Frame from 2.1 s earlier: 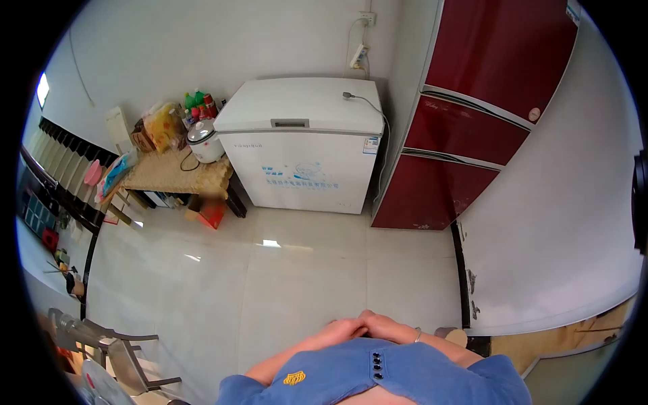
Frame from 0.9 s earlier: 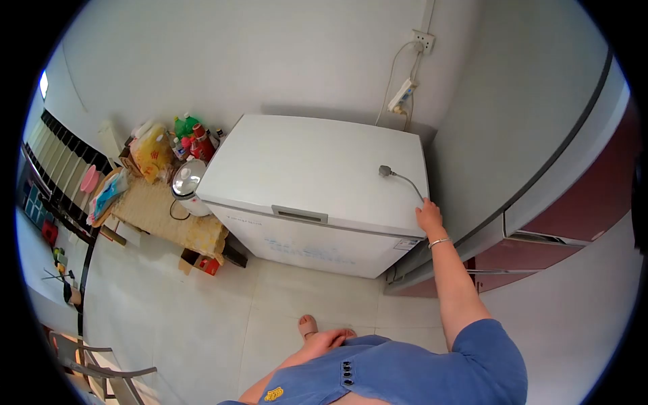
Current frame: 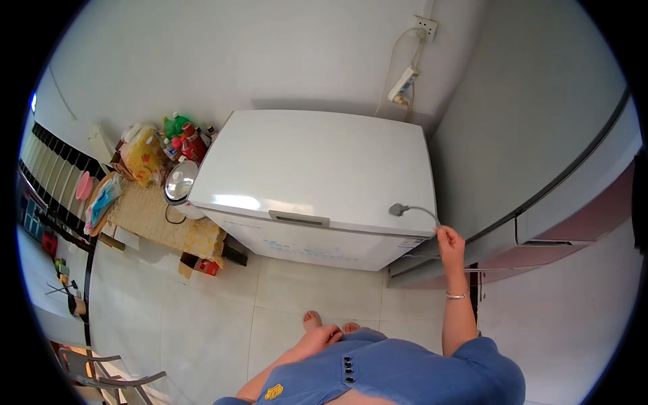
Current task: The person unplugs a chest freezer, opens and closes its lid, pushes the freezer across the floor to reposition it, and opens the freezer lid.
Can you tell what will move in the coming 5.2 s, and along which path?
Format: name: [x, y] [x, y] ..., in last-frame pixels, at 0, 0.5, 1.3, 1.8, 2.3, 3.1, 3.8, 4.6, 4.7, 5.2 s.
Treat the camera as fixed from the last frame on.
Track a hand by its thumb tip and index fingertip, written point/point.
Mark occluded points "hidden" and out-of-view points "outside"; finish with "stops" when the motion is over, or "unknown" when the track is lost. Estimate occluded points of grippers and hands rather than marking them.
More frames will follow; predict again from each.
gray power plug with cord: [398, 210] [344, 310] [323, 321] [355, 312] [375, 247] [435, 201] [434, 199] [462, 166] stops
left hand: [341, 334]/[338, 335] [360, 338]/[361, 331] [338, 325]/[349, 324] [388, 325]/[388, 316] [314, 264]/[315, 257] [294, 218]/[297, 202] [289, 211]/[294, 202] [279, 159]/[284, 145] [279, 159]/[283, 145] [284, 117]/[283, 104]
right hand: [439, 231]/[437, 231] [385, 318]/[382, 316] [374, 346]/[374, 346] [384, 325]/[382, 324] [391, 258]/[401, 266] [432, 214]/[440, 213] [433, 214]/[441, 212] [462, 181]/[473, 181] [459, 182]/[470, 181] [466, 177]/[468, 175]

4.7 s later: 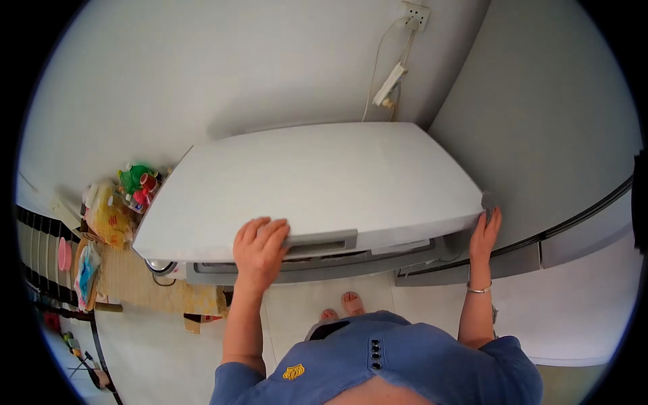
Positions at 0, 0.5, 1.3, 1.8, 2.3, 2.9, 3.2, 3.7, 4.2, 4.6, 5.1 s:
gray power plug with cord: [490, 201] [493, 208] [434, 226] [429, 226] [432, 224] [433, 225] [432, 225] [438, 231] [454, 247] [456, 244] [459, 239]
left hand: [282, 244]/[284, 228] [277, 193]/[272, 177] [256, 202]/[246, 182] [197, 211]/[187, 192] [173, 266]/[168, 263] [196, 261]/[185, 263] [196, 227]/[164, 218] [271, 218]/[278, 195] [281, 246]/[285, 235] [290, 263]/[293, 255] [295, 277]/[299, 269]
right hand: [486, 214]/[494, 207] [495, 211]/[494, 204] [433, 237]/[438, 233] [432, 236]/[441, 228] [430, 233]/[442, 231] [429, 232]/[442, 233] [430, 232]/[442, 234] [434, 235]/[442, 234] [449, 240]/[447, 239] [457, 247]/[451, 244] [455, 241]/[458, 236]

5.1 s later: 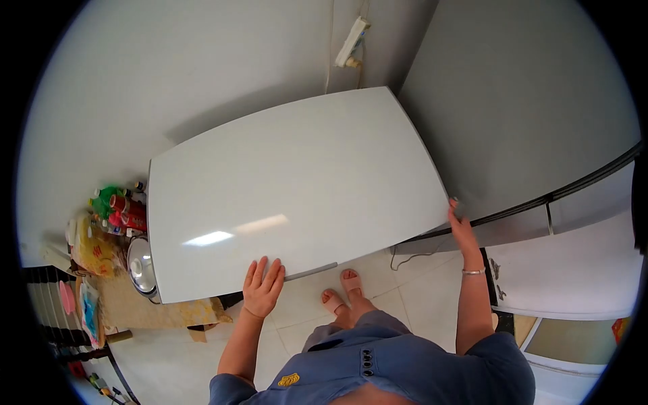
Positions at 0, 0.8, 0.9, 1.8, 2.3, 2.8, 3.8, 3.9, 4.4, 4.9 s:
white chest freezer: [302, 202] [302, 202] [302, 202] [271, 202] [271, 203] [270, 206] [265, 217] [264, 217] [260, 222] [256, 221]
gray power plug with cord: [456, 206] [446, 186] [444, 185] [446, 185] [449, 184] [447, 193] [448, 203] stops
left hand: [278, 278]/[280, 269] [179, 276]/[173, 271] [161, 279]/[154, 279] [153, 271]/[160, 283] [152, 270]/[161, 282] [150, 267]/[159, 283] [148, 268]/[158, 284] [149, 268]/[158, 284] [148, 272]/[158, 285] [156, 288]/[168, 301]
right hand: [451, 209]/[454, 201] [435, 189]/[442, 192] [432, 189]/[440, 194] [434, 185]/[444, 187] [436, 186]/[445, 191] [436, 194]/[443, 196] [437, 206]/[446, 208] [437, 208]/[446, 207] [437, 212]/[448, 212] [443, 213]/[454, 209]

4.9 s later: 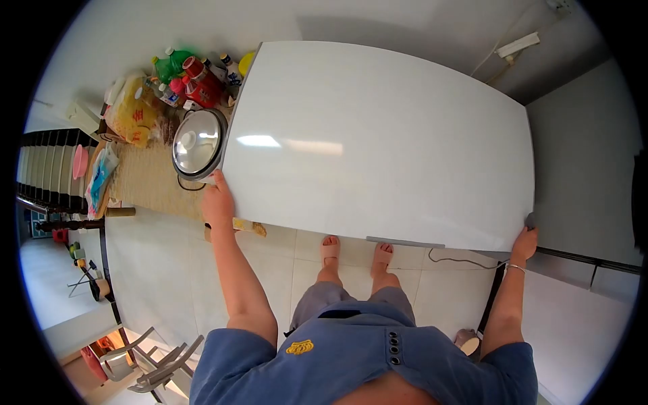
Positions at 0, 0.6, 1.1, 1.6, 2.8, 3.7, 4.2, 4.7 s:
white chest freezer: [385, 146] [379, 157] [408, 167] [428, 175] [358, 224] outside stops
gray power plug with cord: [531, 221] [531, 224] [528, 234] [524, 242] [527, 239] hidden hidden hidden
left hand: [219, 171]/[222, 192] [219, 168]/[221, 189] [216, 166]/[218, 183] [211, 163]/[211, 181] [212, 190]/[218, 205] [266, 303]/[261, 300] unknown
right hand: [525, 226]/[533, 228] [527, 221]/[532, 226] [524, 232]/[529, 239] [519, 245]/[524, 248] [522, 247]/[532, 244] [523, 237]/[522, 240] unknown

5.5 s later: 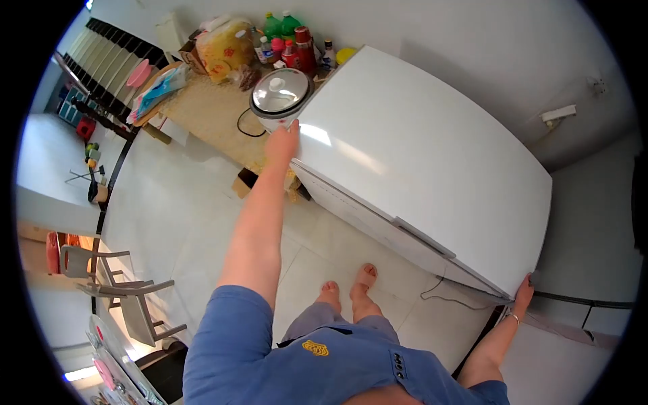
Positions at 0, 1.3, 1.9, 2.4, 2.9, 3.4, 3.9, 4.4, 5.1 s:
white chest freezer: [423, 180] [446, 130] [470, 169] [475, 184] [473, 199] [471, 207] [475, 193] [468, 194] [411, 227]
gray power plug with cord: [534, 278] [527, 293] [521, 289] [521, 290] [522, 287] [523, 284] [526, 284] [528, 285] [521, 294]
left hand: [295, 120]/[287, 132] [294, 112]/[282, 134] [293, 111]/[282, 131] [299, 104]/[283, 118] [294, 114]/[280, 129] [283, 141]/[276, 153] [275, 150]/[270, 168] [274, 149]/[266, 165] [270, 146]/[263, 163]
right hand: [529, 273]/[529, 276] [522, 285]/[520, 295] [515, 292]/[522, 293] [516, 290]/[521, 293] [515, 291]/[523, 292] [518, 289]/[528, 288] [520, 287]/[526, 289] [524, 284]/[523, 291] [515, 292]/[517, 299]

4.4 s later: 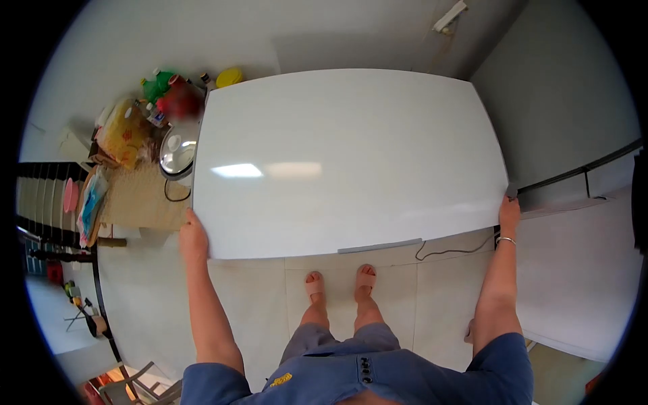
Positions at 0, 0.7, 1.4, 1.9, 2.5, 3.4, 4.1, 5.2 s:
white chest freezer: [348, 160] [336, 174] [338, 181] [344, 181] [339, 190] [332, 212] [331, 224] [345, 261]
gray power plug with cord: [511, 191] [510, 203] [506, 225] [505, 235] [508, 232] [513, 223] [508, 249] [504, 274]
left hand: [190, 209]/[196, 226] [187, 208]/[194, 225] [182, 205]/[188, 222] [180, 204]/[184, 221] [181, 215]/[185, 231] [189, 270]/[202, 282] [181, 261]/[189, 273] [181, 275]/[185, 281]
right hand: [506, 193]/[510, 199] [502, 206]/[508, 209] [500, 227]/[504, 229] [500, 235]/[505, 238] [503, 232]/[506, 235] [507, 225]/[512, 226] [501, 250]/[504, 253] [498, 278]/[500, 278]

